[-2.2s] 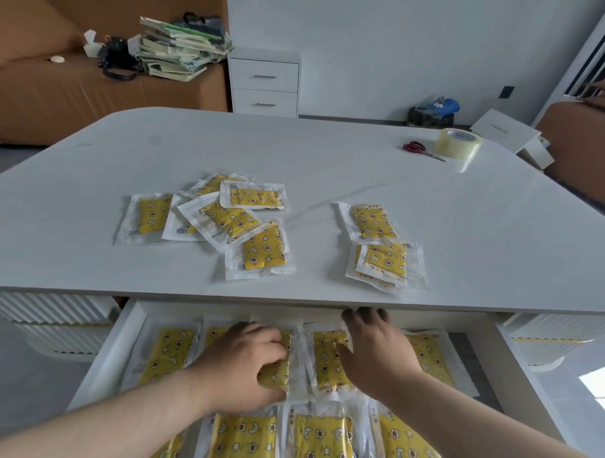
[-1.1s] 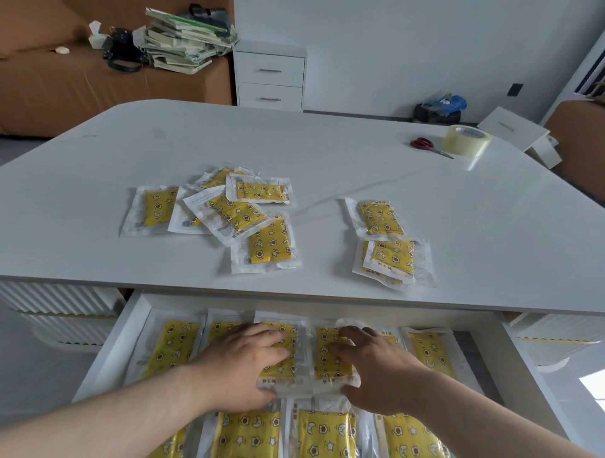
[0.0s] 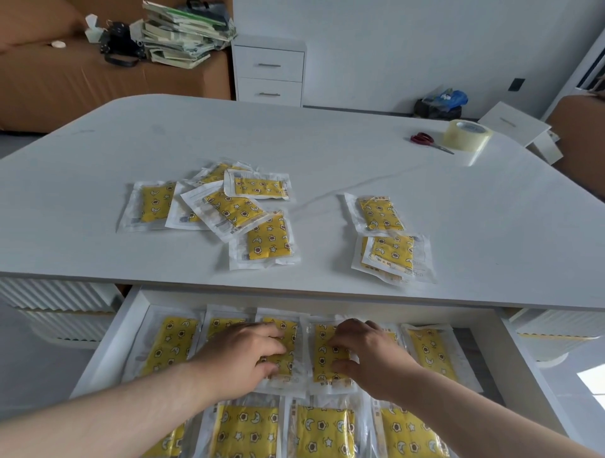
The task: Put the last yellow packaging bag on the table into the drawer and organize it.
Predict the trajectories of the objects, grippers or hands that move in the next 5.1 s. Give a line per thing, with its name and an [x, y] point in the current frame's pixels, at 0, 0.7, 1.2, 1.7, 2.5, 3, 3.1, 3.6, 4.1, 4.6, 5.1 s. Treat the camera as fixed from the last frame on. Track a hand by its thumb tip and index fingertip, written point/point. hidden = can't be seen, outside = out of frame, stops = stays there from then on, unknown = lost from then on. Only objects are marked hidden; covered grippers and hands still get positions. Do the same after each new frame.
yellow patterned packet: [379, 214] [379, 214] [379, 214] [379, 214] [379, 214] [387, 215] [385, 216] [354, 216] [319, 198] [219, 202] [192, 180]
stack of two yellow packets: [391, 255] [391, 255] [391, 255] [391, 255] [391, 255] [391, 255] [391, 255] [388, 253] [398, 243] [382, 215] [346, 186]
left hand: [285, 354]/[297, 334] [283, 352]/[293, 332] [285, 350]/[290, 325] [270, 284]/[255, 310] [327, 187]/[306, 210] [404, 217]/[361, 200] [399, 216]/[360, 203] [359, 215]/[334, 207] [323, 213]/[320, 198] [227, 213]/[228, 197] [205, 187]/[199, 177]
right hand: [328, 359]/[322, 335] [335, 350]/[328, 329] [336, 349]/[331, 330] [363, 340]/[354, 330] [413, 195]/[403, 197] [434, 224]/[437, 236] [432, 236]/[450, 252] [386, 249]/[420, 251] [405, 243]/[421, 244] [393, 224]/[390, 213] [349, 196]/[342, 182]

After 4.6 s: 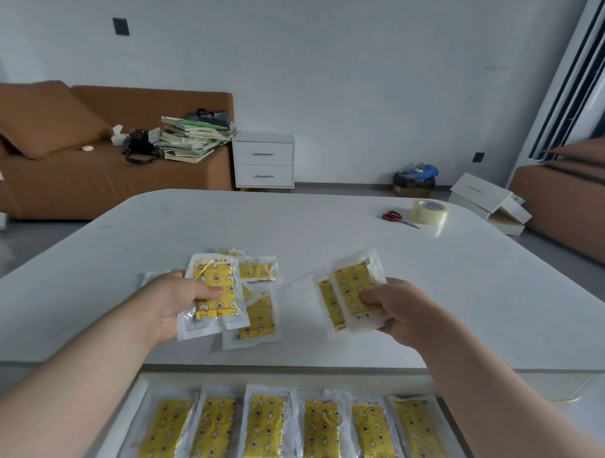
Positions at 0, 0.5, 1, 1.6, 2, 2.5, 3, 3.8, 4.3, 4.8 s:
yellow patterned packet: [215, 293] [194, 274] [252, 257] [255, 262] [255, 265] [253, 237] [255, 335] outside outside outside
stack of two yellow packets: [351, 293] [319, 270] [313, 273] [320, 274] [320, 275] [344, 265] [386, 311] [263, 435] outside outside
yellow patterned packet: [256, 270] [256, 270] [256, 270] [253, 276] [250, 281] [274, 243] [289, 345] hidden hidden hidden
left hand: [221, 300]/[223, 286] [204, 279]/[200, 270] [254, 261]/[253, 253] [256, 275]/[257, 261] [257, 279]/[259, 258] [254, 236]/[263, 232] [261, 336]/[266, 314] outside/[159, 454] outside outside
right hand: [359, 300]/[357, 291] [320, 279]/[315, 268] [317, 281]/[311, 271] [322, 283]/[318, 271] [321, 284]/[317, 271] [354, 272]/[350, 261] [394, 321]/[385, 302] [279, 433]/[261, 411] outside outside

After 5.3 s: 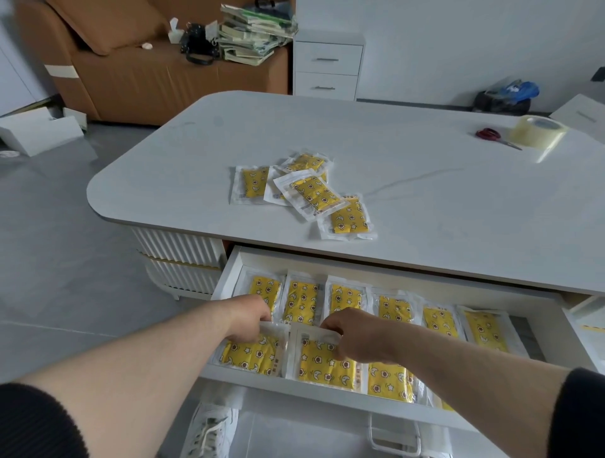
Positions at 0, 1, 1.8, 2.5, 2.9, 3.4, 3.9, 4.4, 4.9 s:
yellow patterned packet: [251, 352] [253, 352] [250, 351] [262, 354] [252, 351] [263, 350] [252, 330] [252, 330] hidden
stack of two yellow packets: [326, 361] [317, 364] [319, 364] [310, 361] [320, 363] [311, 362] [321, 361] hidden hidden
left hand: [253, 332]/[263, 335] [249, 329]/[267, 313] [250, 337]/[259, 324] [264, 373]/[268, 340] [261, 346]/[260, 337] [259, 374]/[273, 335] [287, 327]/[288, 302] [286, 215]/[275, 233] [316, 201]/[291, 202]
right hand: [333, 351]/[314, 337] [327, 343]/[310, 329] [355, 355]/[353, 368] [316, 375]/[304, 337] [344, 337]/[343, 342] [315, 380]/[285, 336] [314, 336]/[304, 316] [359, 230]/[354, 235] [348, 212]/[371, 215]

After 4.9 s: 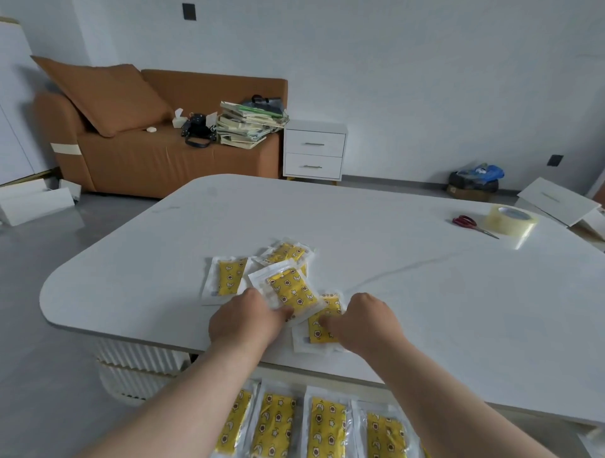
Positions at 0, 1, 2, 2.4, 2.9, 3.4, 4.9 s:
yellow patterned packet: [288, 290] [276, 314] [285, 241] [289, 254] [290, 256] [266, 229] [222, 252]
yellow patterned packet: [320, 322] [343, 319] [335, 285] [336, 286] [336, 287] [336, 287] [289, 264]
yellow patterned packet: [286, 254] [286, 254] hidden hidden hidden [290, 226] [248, 238]
yellow patterned packet: [302, 269] [302, 269] [302, 269] [302, 269] [302, 269] [302, 269] [265, 264]
left hand: [292, 303]/[267, 301] [288, 322]/[247, 301] [291, 247]/[274, 234] [286, 257]/[278, 247] [292, 261]/[282, 251] [274, 233]/[262, 224] [228, 256]/[228, 244]
right hand: [327, 316]/[351, 323] [337, 331]/[354, 320] [332, 289]/[337, 286] [334, 289]/[337, 286] [333, 290]/[337, 285] [333, 289]/[337, 284] [275, 269]/[298, 264]

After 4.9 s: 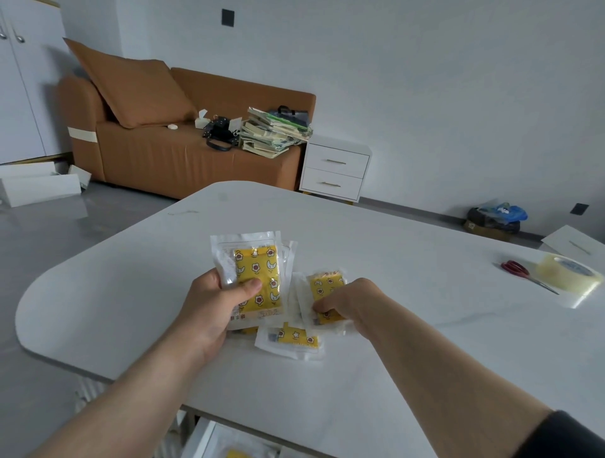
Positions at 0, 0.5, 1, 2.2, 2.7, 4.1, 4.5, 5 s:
yellow patterned packet: [253, 278] [254, 280] [267, 273] outside outside outside outside outside
yellow patterned packet: [327, 299] [352, 291] [417, 323] outside outside outside outside outside
yellow patterned packet: [307, 300] [325, 290] [373, 315] hidden hidden hidden hidden hidden
left hand: [261, 284]/[262, 269] [259, 286]/[258, 267] [273, 285]/[268, 253] outside outside outside outside outside
right hand: [311, 305]/[337, 301] [350, 306]/[345, 291] [400, 335]/[395, 313] outside outside outside outside outside

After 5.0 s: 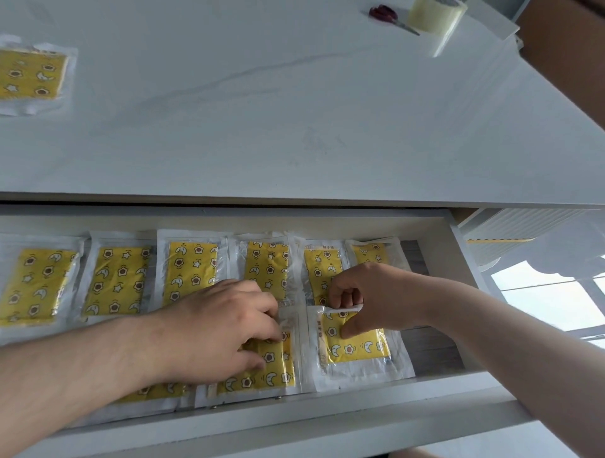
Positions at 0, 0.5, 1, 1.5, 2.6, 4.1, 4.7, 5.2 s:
yellow patterned packet: [257, 364] [258, 361] [258, 351] stops
pair of yellow packets: [30, 76] [30, 76] [30, 76] [30, 76] [15, 83] [276, 296] [334, 271] [327, 275]
left hand: [286, 356]/[306, 319] [283, 356]/[304, 322] [278, 318]/[290, 295] [149, 208]/[158, 199] [21, 78]/outside [311, 307]/[273, 286] [337, 271]/[324, 262] [318, 284]/[308, 263]
right hand: [335, 335]/[330, 310] [332, 324]/[334, 306] [332, 299]/[329, 293] [316, 184]/[300, 180] [73, 68]/[52, 54] [482, 275]/[480, 266] [467, 277]/[458, 267] [476, 284]/[465, 272]

